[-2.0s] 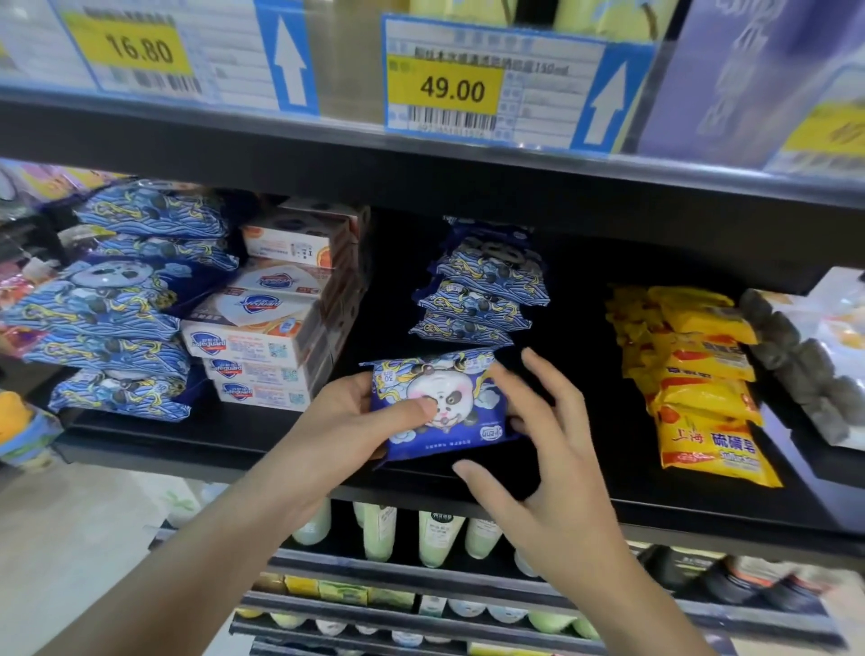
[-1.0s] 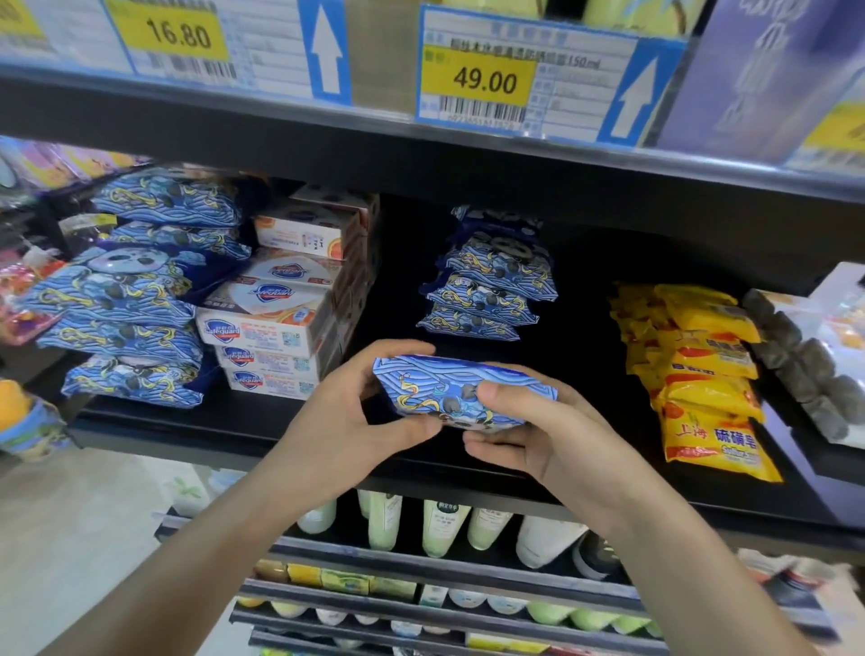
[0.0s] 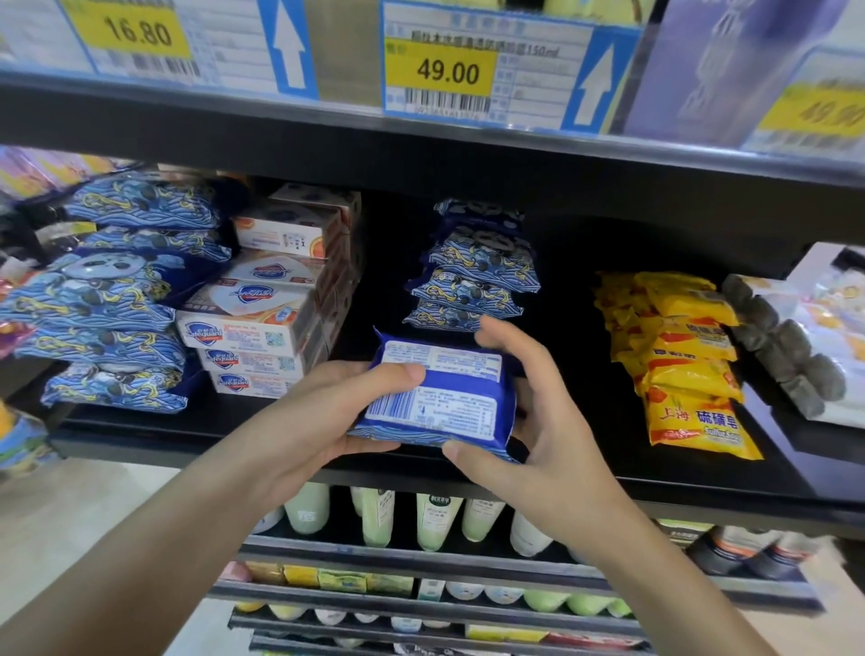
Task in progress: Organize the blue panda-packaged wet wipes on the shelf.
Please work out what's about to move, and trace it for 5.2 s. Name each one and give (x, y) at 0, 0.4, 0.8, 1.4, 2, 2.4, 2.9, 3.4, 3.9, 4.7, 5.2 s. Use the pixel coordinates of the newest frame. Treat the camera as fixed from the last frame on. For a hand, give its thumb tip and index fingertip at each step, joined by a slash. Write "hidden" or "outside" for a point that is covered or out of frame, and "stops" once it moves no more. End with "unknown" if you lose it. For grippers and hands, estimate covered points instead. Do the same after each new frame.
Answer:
blue panda wet wipes pack: (438, 395) (434, 390) (432, 370) (436, 380) (453, 383) (459, 407) (417, 422) (114, 355) (60, 240) (81, 235) (82, 244)
left hand: (423, 379)/(433, 389) (419, 378)/(422, 369) (409, 386)/(405, 343) (407, 413)/(405, 339) (373, 343)/(390, 344) (435, 391)/(410, 336) (416, 498)/(381, 345) (91, 452)/(49, 291) (2, 280)/(36, 196) (15, 257)/(20, 174) outside
right hand: (449, 454)/(478, 332) (450, 449)/(496, 319) (496, 370)/(493, 328) (473, 391)/(466, 356) (480, 430)/(495, 333) (473, 470)/(481, 357) (441, 485)/(432, 368) (325, 492)/(337, 359) (343, 414)/(364, 386) (354, 414)/(363, 388) (363, 400)/(370, 377)

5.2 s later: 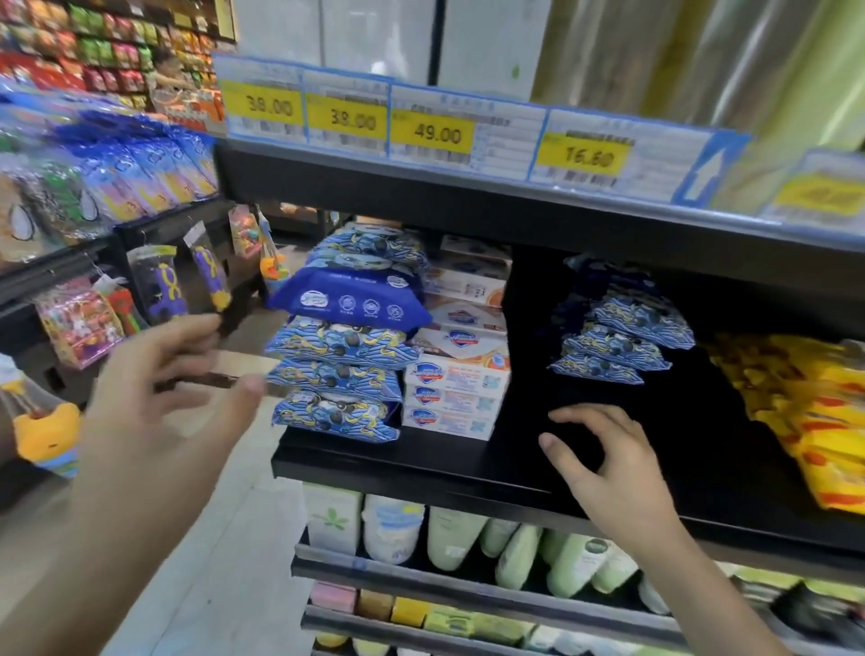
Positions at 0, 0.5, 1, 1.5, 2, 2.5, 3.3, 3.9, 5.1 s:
blue panda wet wipes pack: (645, 314) (645, 314) (645, 309) (676, 335) (666, 415) (657, 417) (710, 427) (724, 431) (749, 423)
left hand: (255, 378)/(214, 324) (630, 463)/(633, 434) (620, 455)/(590, 424) (617, 415)/(601, 407) (643, 423)/(623, 401) (622, 437)/(604, 395) (573, 463)/(579, 389) (639, 405)/(620, 420) (640, 456)/(632, 399)
right hand: (547, 443)/(550, 421) (678, 410)/(697, 366) (647, 334)/(655, 293) (678, 363)/(684, 323) (666, 462)/(676, 400) (741, 416)/(672, 400) (702, 449)/(665, 412) (707, 481)/(695, 395) (702, 407)/(649, 429)

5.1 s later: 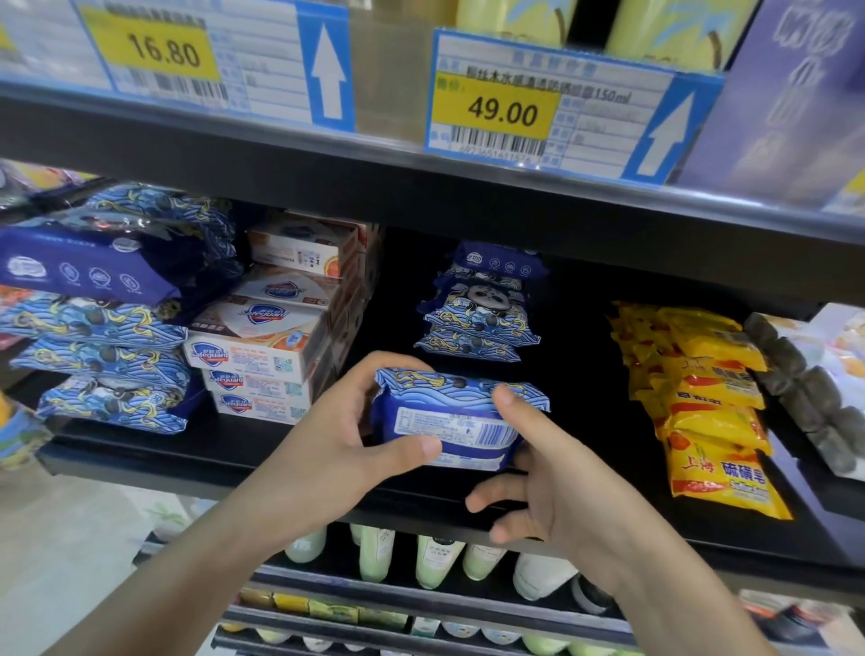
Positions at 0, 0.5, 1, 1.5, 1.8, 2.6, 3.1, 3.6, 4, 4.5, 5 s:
blue panda wet wipes pack: (453, 418) (472, 412) (477, 435) (520, 435) (614, 415) (614, 426) stops
blue panda wet wipes pack: (481, 311) (481, 311) (481, 311) (481, 311) (481, 311) (481, 311) (476, 311) (445, 390) (444, 410) (442, 401) (459, 412)
left hand: (435, 448)/(432, 382) (373, 439)/(405, 376) (435, 424)/(431, 406) (475, 432)/(451, 384) (436, 435)/(443, 398) (431, 455)/(432, 420) (432, 451)/(430, 417) (429, 378)/(433, 382) (423, 414)/(428, 389) (428, 431)/(418, 373) (404, 446)/(408, 368)
right hand: (487, 393)/(453, 417) (502, 442)/(489, 403) (482, 500)/(492, 393) (500, 488)/(475, 374) (575, 462)/(561, 366) (491, 344)/(505, 273) (486, 335)/(488, 292) (467, 429)/(464, 363) (464, 468)/(526, 334) (497, 367)/(457, 383) (502, 430)/(484, 399)

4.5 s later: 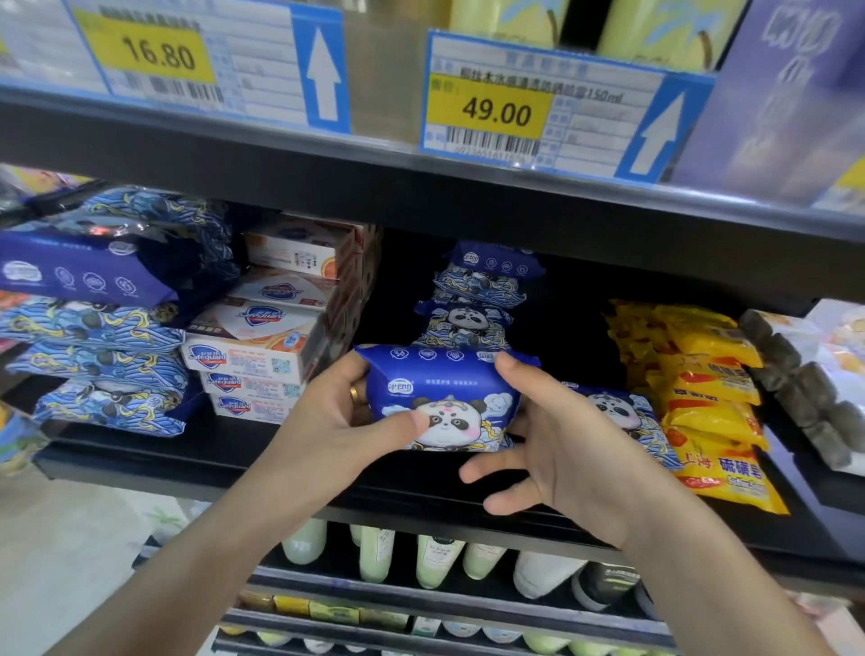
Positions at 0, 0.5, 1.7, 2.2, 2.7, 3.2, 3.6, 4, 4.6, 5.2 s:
blue panda wet wipes pack: (441, 399) (462, 406) (452, 426) (439, 410) (449, 420) (456, 422) (457, 434) (481, 437) (592, 400) (622, 398)
left hand: (427, 430)/(417, 373) (403, 446)/(406, 368) (439, 445)/(421, 397) (419, 448)/(408, 377) (407, 453)/(419, 366) (364, 399)/(396, 381) (446, 436)/(442, 418) (459, 432)/(452, 409) (472, 409)/(471, 383) (435, 432)/(443, 406)
right hand: (496, 366)/(455, 382) (501, 428)/(483, 398) (470, 469)/(525, 333) (504, 376)/(460, 400) (485, 426)/(464, 411) (476, 473)/(487, 373) (467, 492)/(482, 385) (465, 493)/(477, 366) (575, 446)/(556, 343) (601, 427)/(592, 329)

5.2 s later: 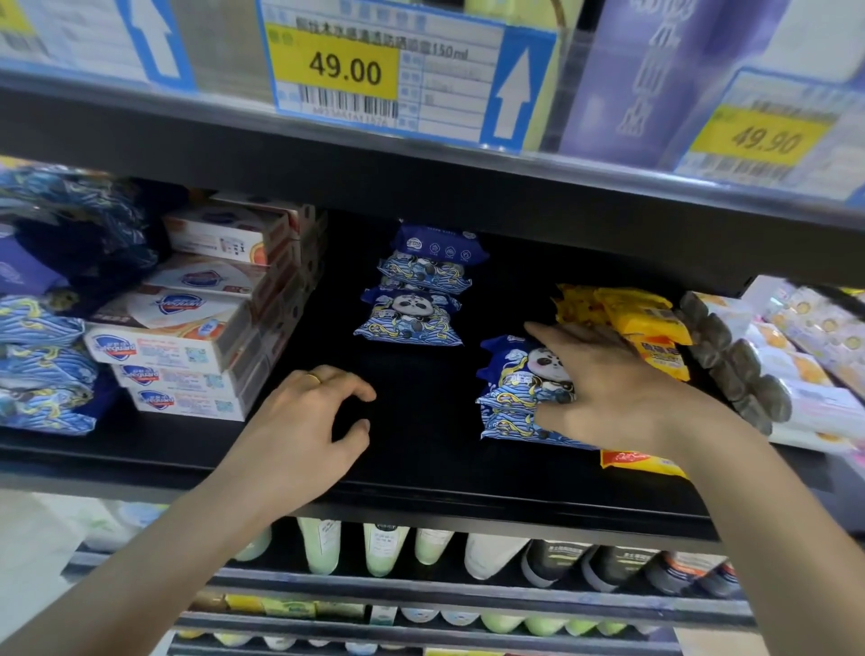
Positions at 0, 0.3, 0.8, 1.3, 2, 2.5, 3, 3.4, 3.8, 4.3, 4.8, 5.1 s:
blue panda wet wipes pack: (439, 245) (439, 245) (439, 245) (427, 235) (360, 360) (352, 388) (361, 377) (372, 383) (371, 395) (361, 414) (354, 413) (356, 402)
left hand: (370, 418)/(379, 393) (367, 422)/(377, 398) (362, 420)/(368, 400) (356, 416)/(364, 402) (317, 328)/(349, 350) (343, 398)/(353, 385) (339, 411)/(341, 345) (341, 423)/(348, 339) (303, 385)/(331, 379) (363, 402)/(374, 415) (347, 414)/(363, 386) (347, 437)/(349, 372)
right hand: (531, 407)/(525, 311) (467, 344)/(472, 290) (436, 260)/(450, 264) (432, 239)/(453, 241) (378, 402)/(383, 328) (361, 434)/(427, 312) (388, 340)/(379, 360) (394, 385)/(402, 374) (405, 419)/(408, 348) (388, 474)/(398, 345) (382, 452)/(407, 324) (409, 373)/(405, 343)

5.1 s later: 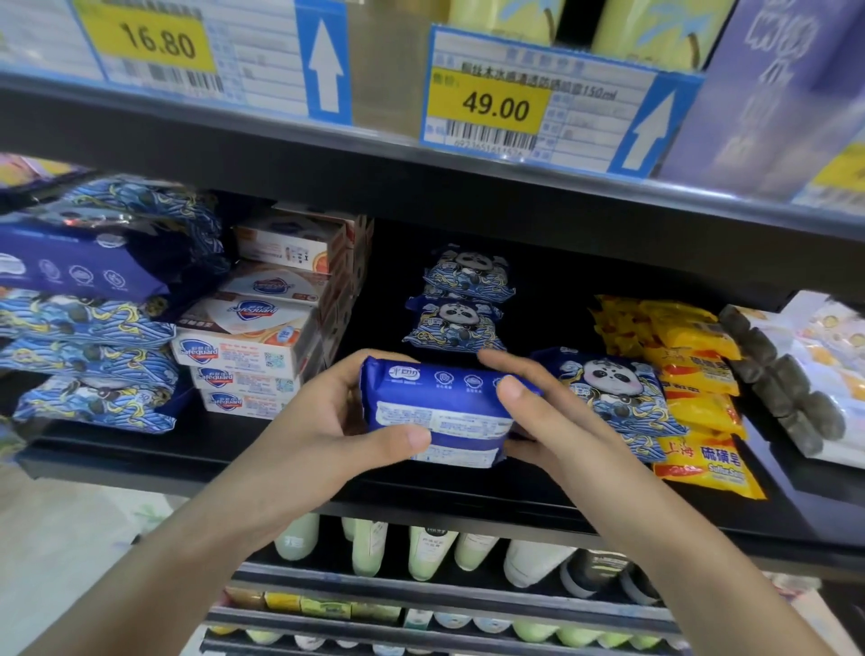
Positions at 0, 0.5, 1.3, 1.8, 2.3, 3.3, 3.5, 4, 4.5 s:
blue panda wet wipes pack: (439, 411) (447, 413) (451, 423) (466, 431) (596, 340) (626, 355) stops
blue panda wet wipes pack: (456, 325) (456, 325) (456, 325) (456, 325) (456, 325) (456, 325) (456, 325) (444, 322) (432, 346)
left hand: (428, 444)/(424, 381) (421, 452)/(424, 372) (412, 371)/(430, 403) (445, 415)/(446, 406) (426, 399)/(440, 386) (434, 451)/(438, 418) (436, 451)/(438, 415) (423, 451)/(427, 412) (406, 437)/(415, 398)
right hand: (493, 384)/(476, 353) (482, 416)/(454, 404) (476, 483)/(480, 376) (462, 495)/(466, 366) (595, 390)/(576, 279) (606, 376)/(592, 294) (565, 331)/(557, 267) (430, 366)/(455, 308) (435, 385)/(456, 326)

